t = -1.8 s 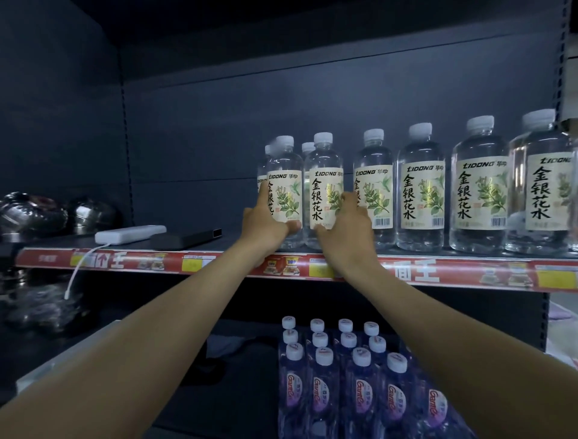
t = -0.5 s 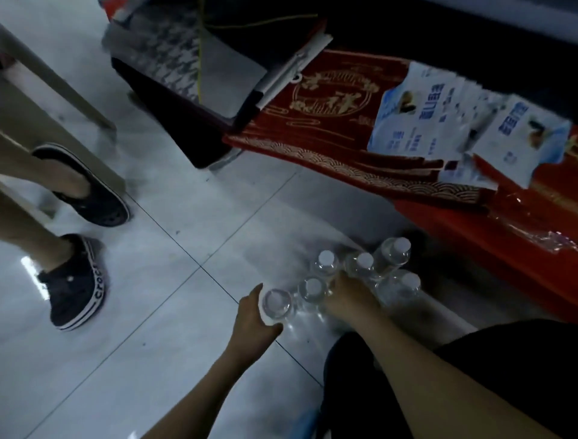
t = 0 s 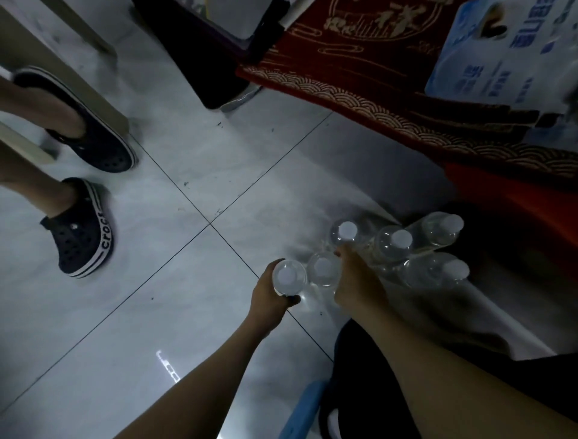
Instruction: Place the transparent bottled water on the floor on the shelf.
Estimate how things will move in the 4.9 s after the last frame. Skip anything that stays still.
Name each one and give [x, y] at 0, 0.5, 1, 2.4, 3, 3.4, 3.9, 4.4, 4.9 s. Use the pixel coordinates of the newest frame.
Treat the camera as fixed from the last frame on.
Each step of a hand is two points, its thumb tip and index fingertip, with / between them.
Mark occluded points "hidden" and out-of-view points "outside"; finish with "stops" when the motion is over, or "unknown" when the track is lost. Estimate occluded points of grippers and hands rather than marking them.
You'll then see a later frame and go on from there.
clear water bottle with cream label: [290, 278] [281, 284] [224, 300] hidden hidden hidden hidden hidden hidden
clear water bottle with cream label: [323, 271] [319, 281] [283, 290] hidden hidden hidden hidden hidden hidden
left hand: [300, 303]/[290, 265] [299, 305]/[285, 269] [230, 298]/[237, 248] unknown
right hand: [340, 290]/[337, 249] [320, 299]/[324, 257] [252, 259]/[269, 209] unknown

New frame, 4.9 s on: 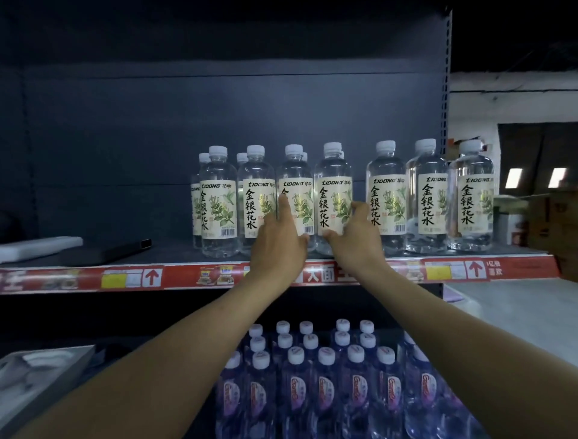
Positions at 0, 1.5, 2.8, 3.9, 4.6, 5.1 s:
clear water bottle with cream label: hidden outside hidden [217, 395] [390, 190] [384, 201]
clear water bottle with cream label: hidden outside outside [348, 438] [441, 198] [430, 200]
right hand: [325, 232]/[348, 208] outside outside outside/[315, 331] [424, 202]/[446, 174] [417, 198]/[426, 190]

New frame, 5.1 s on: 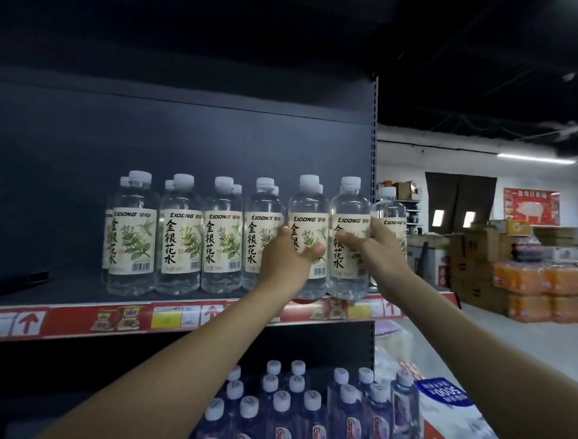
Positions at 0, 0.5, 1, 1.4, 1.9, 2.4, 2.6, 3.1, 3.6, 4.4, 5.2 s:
clear water bottle with cream label: [308, 238] [305, 234] [299, 230] [298, 230] stops
clear water bottle with cream label: [349, 239] [346, 236] [335, 235] [333, 235] [330, 229] stops
left hand: [324, 242]/[295, 227] [321, 263]/[294, 203] [304, 261]/[291, 209] [297, 269]/[290, 211] [269, 321]/[266, 263] outside unknown
right hand: [339, 236]/[347, 229] [330, 262]/[366, 222] [325, 258]/[353, 229] [323, 257]/[350, 231] [299, 320]/[309, 277] outside unknown

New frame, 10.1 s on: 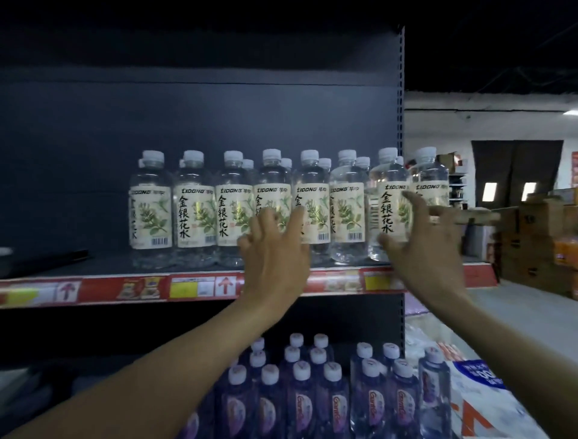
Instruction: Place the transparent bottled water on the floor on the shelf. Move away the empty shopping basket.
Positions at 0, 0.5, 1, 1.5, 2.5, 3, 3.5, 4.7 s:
left hand: [304, 240]/[298, 203] [281, 247]/[279, 209] [257, 305]/[250, 264] outside/[252, 435] outside unknown
right hand: [381, 236]/[405, 192] [368, 252]/[377, 213] [342, 293]/[352, 260] outside unknown

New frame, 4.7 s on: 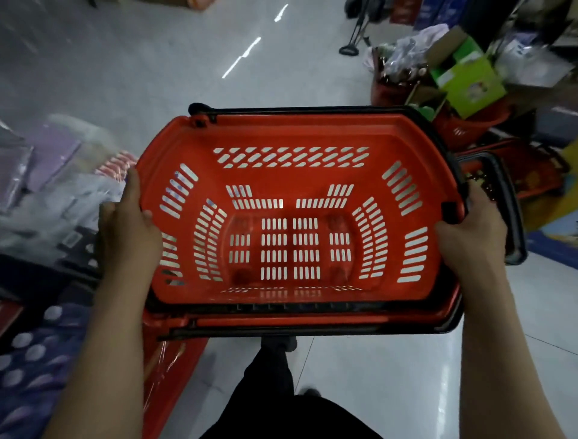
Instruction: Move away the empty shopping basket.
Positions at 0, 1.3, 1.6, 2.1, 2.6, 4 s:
red shopping basket with black handles: [298, 226] outside outside outside outside outside
left hand: [145, 210]/[132, 165] outside outside outside outside outside
right hand: [426, 211]/[458, 178] outside outside outside outside outside

